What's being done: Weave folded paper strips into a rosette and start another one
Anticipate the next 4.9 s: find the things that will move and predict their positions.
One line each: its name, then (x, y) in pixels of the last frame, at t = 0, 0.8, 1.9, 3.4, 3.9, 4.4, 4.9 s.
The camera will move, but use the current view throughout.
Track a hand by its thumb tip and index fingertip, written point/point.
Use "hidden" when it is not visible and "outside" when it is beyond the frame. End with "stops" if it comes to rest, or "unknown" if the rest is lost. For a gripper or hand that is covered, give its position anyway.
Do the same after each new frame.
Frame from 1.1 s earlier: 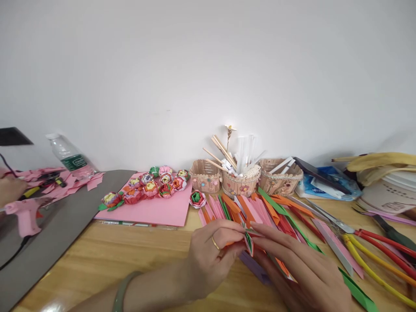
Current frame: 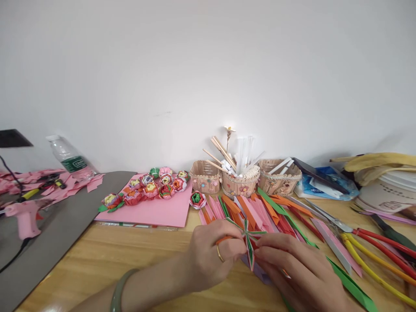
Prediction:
orange folded paper rosette: (248, 238) (249, 252) (246, 262) (244, 255) (245, 246) (243, 246) (247, 239)
left hand: (237, 243)/(249, 255) (248, 259)/(247, 263) (245, 251)/(243, 243) (242, 238)/(240, 239) (240, 244)/(243, 250) (240, 235)/(247, 229) (236, 236)/(246, 240)
right hand: (266, 257)/(256, 258) (261, 256)/(257, 266) (248, 246)/(251, 254) (250, 242)/(247, 248) (254, 244)/(251, 252) (252, 243)/(246, 246) (252, 245)/(250, 239)

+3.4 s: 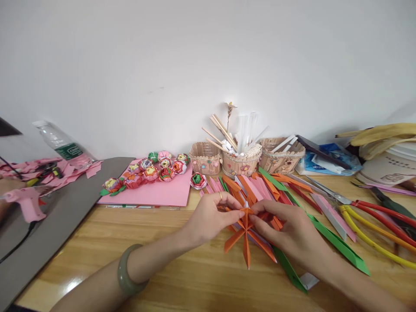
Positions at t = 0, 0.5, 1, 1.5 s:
orange folded paper rosette: (246, 227) (247, 219) (245, 220) (250, 213)
left hand: (244, 212)/(242, 213) (243, 217)/(246, 223) (242, 210)/(249, 204) (239, 210)/(248, 213)
right hand: (252, 216)/(249, 222) (256, 217)/(253, 224) (255, 217)/(248, 219) (255, 217)/(253, 212)

